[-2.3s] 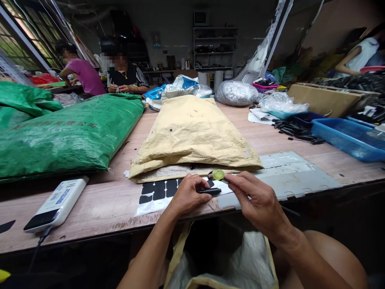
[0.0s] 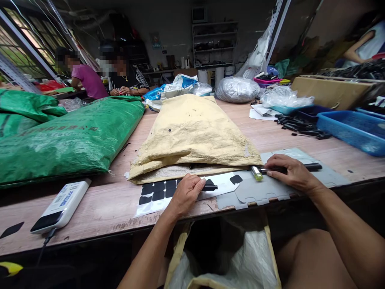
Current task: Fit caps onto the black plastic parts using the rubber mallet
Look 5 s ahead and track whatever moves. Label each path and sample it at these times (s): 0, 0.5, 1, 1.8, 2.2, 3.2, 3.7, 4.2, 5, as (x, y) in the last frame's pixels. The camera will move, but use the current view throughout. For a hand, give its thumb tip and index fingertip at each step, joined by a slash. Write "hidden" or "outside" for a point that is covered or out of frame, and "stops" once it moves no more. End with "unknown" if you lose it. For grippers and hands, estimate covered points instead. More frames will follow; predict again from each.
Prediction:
rubber mallet with yellow-green tip and black handle: (283, 169) (283, 170) (284, 170) (284, 171) (284, 170) (253, 184) (260, 177) stops
black plastic part: (206, 188) (232, 259) hidden hidden hidden hidden hidden hidden hidden
left hand: (205, 179)/(198, 193) (231, 267)/(232, 266) (197, 164)/(197, 160) (213, 190)/(215, 185) (211, 193)/(211, 188) (210, 193)/(211, 189) (210, 191)/(209, 186) (205, 181)/(209, 183) (213, 192)/(216, 191)
right hand: (268, 172)/(266, 170) (266, 170)/(266, 170) (267, 170)/(266, 170) (267, 172)/(266, 169) (266, 171)/(268, 171) (231, 182)/(220, 173) (240, 174)/(234, 171) (241, 177)/(235, 173) (241, 177)/(236, 173)

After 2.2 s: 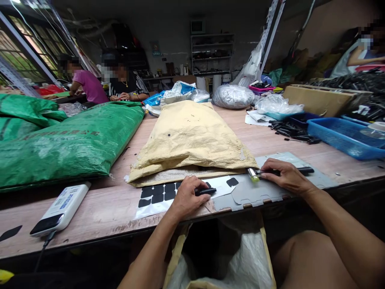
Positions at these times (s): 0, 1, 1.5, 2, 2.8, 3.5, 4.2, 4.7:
rubber mallet with yellow-green tip and black handle: (277, 173) (247, 185) (254, 178) stops
left hand: (208, 195)/(209, 190) (208, 195)/(208, 191) (207, 192)/(207, 188) (203, 182)/(207, 185) (210, 193)/(214, 192) (229, 243)/(234, 244) (208, 160)/(205, 159) (203, 170)/(199, 171)
right hand: (261, 174)/(263, 173) (227, 184)/(217, 175) (236, 176)/(230, 173) (237, 179)/(232, 176) stops

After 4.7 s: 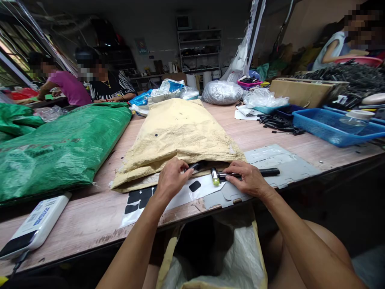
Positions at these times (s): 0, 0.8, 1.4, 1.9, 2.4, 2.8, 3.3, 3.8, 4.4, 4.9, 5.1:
rubber mallet with yellow-green tip and black handle: (243, 175) (236, 182) (232, 192) (243, 178) stops
black plastic part: (196, 167) (197, 192) (197, 191) (196, 189) (200, 190) (198, 186) (203, 191) hidden hidden hidden hidden
black plastic part: hidden hidden hidden hidden hidden hidden hidden hidden hidden (199, 187) (197, 194)
left hand: (193, 169)/(189, 171) (196, 197)/(197, 191) (195, 196)/(198, 191) (192, 196)/(196, 188) (194, 197)/(198, 186) (192, 184)/(191, 194) (194, 191)/(197, 200) (221, 267)/(223, 263) (187, 158)/(186, 159) (197, 192)/(196, 190) (196, 198)/(197, 191)
right hand: (228, 177)/(224, 173) (220, 180)/(210, 172) (214, 190)/(205, 181) (224, 173)/(219, 169) stops

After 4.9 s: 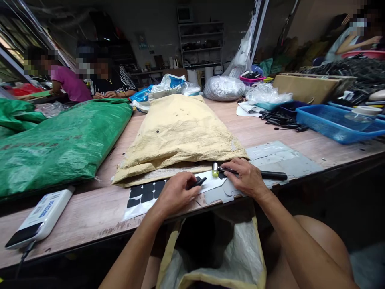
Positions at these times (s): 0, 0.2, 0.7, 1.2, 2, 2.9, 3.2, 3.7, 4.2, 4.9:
rubber mallet with yellow-green tip and black handle: (246, 173) (244, 173) (236, 184) (232, 197) (248, 171) stops
black plastic part: (199, 182) (197, 190) (199, 188) (196, 188) (200, 187) (200, 184) (202, 185) hidden hidden hidden
left hand: (197, 188)/(196, 186) (196, 194)/(197, 187) (196, 193)/(198, 186) (195, 192)/(197, 188) (194, 192)/(197, 186) (194, 182)/(196, 187) (194, 184)/(198, 187) (208, 264)/(209, 265) (187, 161)/(191, 158) (183, 160)/(181, 158)
right hand: (225, 171)/(222, 167) (225, 170)/(220, 166) (218, 178)/(209, 170) (214, 186)/(202, 180) (229, 169)/(224, 167) stops

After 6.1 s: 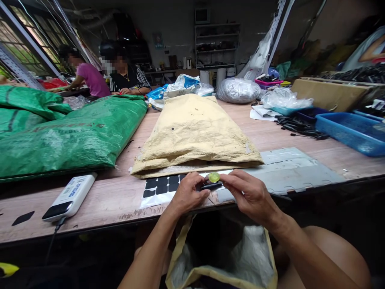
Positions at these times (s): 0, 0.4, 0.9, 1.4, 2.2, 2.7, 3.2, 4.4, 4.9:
rubber mallet with yellow-green tip and black handle: (248, 189) (250, 188) (263, 173) (263, 174) (262, 173) (263, 173) (263, 174) (263, 174) (245, 188)
black plastic part: (211, 186) (209, 186) (211, 188) (219, 198) hidden hidden hidden hidden hidden
black plastic part: hidden hidden hidden hidden hidden (207, 164) (211, 186) (206, 185) (206, 186)
left hand: (208, 190)/(208, 189) (206, 191)/(210, 186) (211, 193)/(210, 188) (218, 204)/(219, 201) (227, 198)/(226, 203) (209, 167)/(205, 168) (208, 191)/(209, 184) stops
right hand: (227, 186)/(215, 178) (231, 185)/(219, 178) (244, 169)/(237, 166) (243, 171)/(237, 167) (244, 171)/(238, 166) (244, 171)/(238, 166) (244, 171)/(238, 166) (245, 171)/(236, 166) (224, 182)/(212, 176)

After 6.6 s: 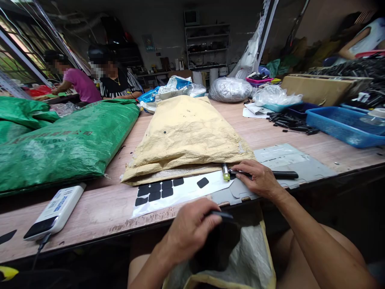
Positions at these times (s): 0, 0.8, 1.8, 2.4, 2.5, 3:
black plastic part: hidden hidden (206, 167) (199, 188) stops
left hand: (219, 215)/(223, 216) (214, 182)/(214, 187) (206, 171)/(203, 171) (197, 194)/(207, 177) (194, 191)/(205, 183) (206, 192)/(204, 185)

